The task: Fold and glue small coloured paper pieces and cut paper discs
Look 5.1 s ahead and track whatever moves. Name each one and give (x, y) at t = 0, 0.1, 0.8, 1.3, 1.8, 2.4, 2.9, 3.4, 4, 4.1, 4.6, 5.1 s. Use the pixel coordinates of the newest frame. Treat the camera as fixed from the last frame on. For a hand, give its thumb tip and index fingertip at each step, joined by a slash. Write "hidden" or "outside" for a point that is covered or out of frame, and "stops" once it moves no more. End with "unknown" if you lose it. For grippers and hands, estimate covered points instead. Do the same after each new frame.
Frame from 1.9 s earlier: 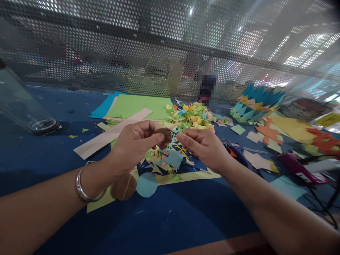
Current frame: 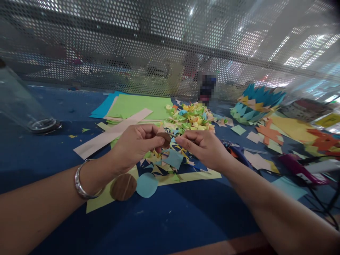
small brown cardboard disc: (163, 140) (164, 139) (167, 145) (167, 140) (158, 130) (167, 138) stops
small red-handled scissors: (175, 137) (175, 137) (180, 136) (182, 130) (178, 131) (177, 133) stops
left hand: (169, 140)/(168, 142) (168, 140)/(168, 141) (176, 148)/(172, 138) (175, 139)/(173, 142) (165, 126)/(165, 129) (173, 136)/(173, 137) (172, 136)/(173, 139) (172, 136)/(172, 139) (173, 136)/(171, 140) (171, 136)/(170, 141) (172, 137)/(163, 146) (172, 137)/(162, 147)
right hand: (174, 140)/(192, 150) (175, 140)/(193, 150) (170, 147)/(177, 147) (175, 137)/(180, 142) (178, 132)/(184, 148) (178, 135)/(185, 150) (177, 135)/(187, 151) (178, 134)/(187, 151) (178, 136)/(188, 151) (177, 136)/(188, 151) (177, 137)/(191, 151) (177, 137)/(192, 151)

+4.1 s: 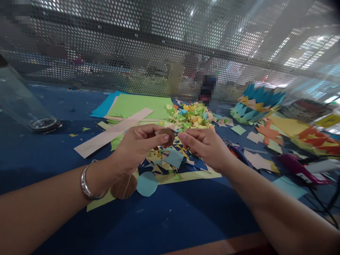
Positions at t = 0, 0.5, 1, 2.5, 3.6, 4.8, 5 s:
small brown cardboard disc: (166, 137) (166, 137) (165, 136) (172, 143) (169, 140) stops
small red-handled scissors: (177, 132) (177, 132) (177, 132) (185, 134) (178, 135) stops
left hand: (172, 135)/(170, 140) (172, 136)/(163, 145) (172, 137)/(163, 146) unknown
right hand: (178, 135)/(189, 150) (178, 136)/(191, 150) (177, 136)/(192, 151) (173, 141)/(183, 144) (178, 141)/(187, 150) (179, 139)/(191, 151) (180, 140)/(192, 151)

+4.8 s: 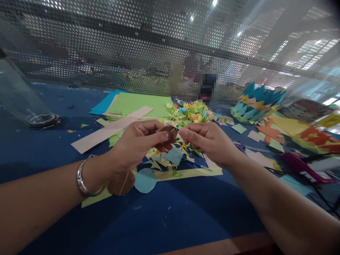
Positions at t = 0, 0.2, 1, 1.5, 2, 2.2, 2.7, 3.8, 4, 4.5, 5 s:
small brown cardboard disc: (168, 134) (168, 134) (167, 132) (167, 132) (166, 132) (166, 133) (166, 134) (166, 137) (167, 140) (168, 141) (168, 134)
left hand: (175, 133)/(173, 138) (175, 134)/(173, 138) (173, 133)/(171, 138) (174, 133)/(171, 139) (172, 134)/(173, 136) (171, 134)/(173, 136) (171, 136)/(174, 138) (169, 141)/(175, 142) (172, 143)/(174, 147) (177, 142)/(174, 145) (175, 131)/(175, 133)
right hand: (178, 132)/(190, 145) (179, 132)/(192, 146) (178, 133)/(197, 146) (179, 132)/(194, 146) (178, 133)/(197, 146) (178, 134)/(200, 144) (176, 136)/(199, 144) (176, 135)/(197, 144) (174, 136)/(187, 144) (172, 143)/(180, 142) (179, 128)/(183, 138)

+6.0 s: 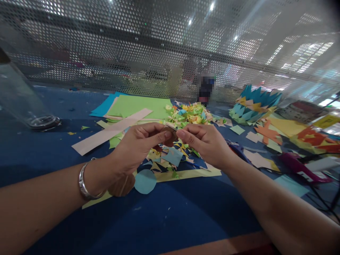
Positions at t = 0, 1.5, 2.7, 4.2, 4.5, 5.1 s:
small brown cardboard disc: (168, 135) (166, 136) (169, 146) (167, 148) (165, 149) (169, 144)
left hand: (174, 132)/(175, 135) (173, 135)/(172, 138) (176, 148)/(171, 151) (179, 146)/(167, 159) (174, 151)/(174, 152) (174, 148)/(176, 143)
right hand: (176, 134)/(187, 146) (175, 136)/(195, 146) (178, 134)/(197, 142) (173, 154)/(172, 157) (173, 152)/(173, 153) (173, 150)/(177, 152)

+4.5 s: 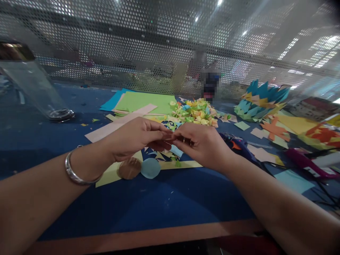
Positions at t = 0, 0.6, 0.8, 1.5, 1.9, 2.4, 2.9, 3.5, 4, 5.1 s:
small brown cardboard disc: (168, 137) (172, 133) (173, 132) (174, 132) (175, 130) (174, 126) (173, 128) (172, 129) (173, 131) (173, 145)
left hand: (176, 138)/(176, 141) (176, 136)/(178, 132) (178, 135)/(177, 128) (179, 133)/(175, 129) (178, 130)/(173, 125) (177, 125)/(170, 104) (178, 130)/(175, 128) (178, 132)/(173, 139) (172, 134)/(166, 137) (167, 144)/(163, 150)
right hand: (175, 141)/(175, 142) (175, 139)/(179, 141) (177, 137)/(178, 140) (178, 137)/(179, 139) (174, 135)/(181, 133) (172, 132)/(179, 129) (171, 135)/(180, 135) (172, 138)/(179, 136) (178, 138)/(184, 138) (187, 131)/(191, 135)

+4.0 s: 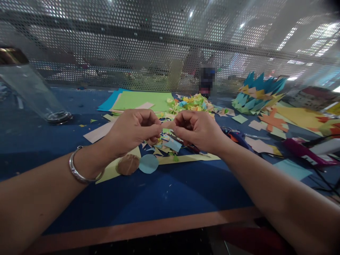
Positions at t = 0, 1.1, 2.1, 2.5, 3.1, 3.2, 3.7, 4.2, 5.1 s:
small brown cardboard disc: (167, 125) (169, 140) (166, 141) (166, 141) (166, 141) (166, 141) (166, 141) hidden hidden
light blue paper disc: (148, 164) (148, 164) (148, 164) (148, 164) (148, 162) (149, 163) (155, 146) (161, 132) (164, 131)
left hand: (167, 129)/(161, 132) (163, 140)/(159, 145) (151, 159)/(151, 154) (147, 160)/(147, 158) (149, 154)/(150, 152) (148, 156)/(150, 153) (156, 138)/(155, 137) (164, 131)/(163, 120) (172, 136)/(170, 130)
right hand: (173, 132)/(179, 132) (182, 126)/(187, 130) (181, 131)/(183, 133) (180, 132)/(182, 133) (180, 133)/(181, 134) (180, 133)/(180, 135) (177, 135)/(177, 136) (170, 138)/(167, 140) (172, 134)/(176, 136)

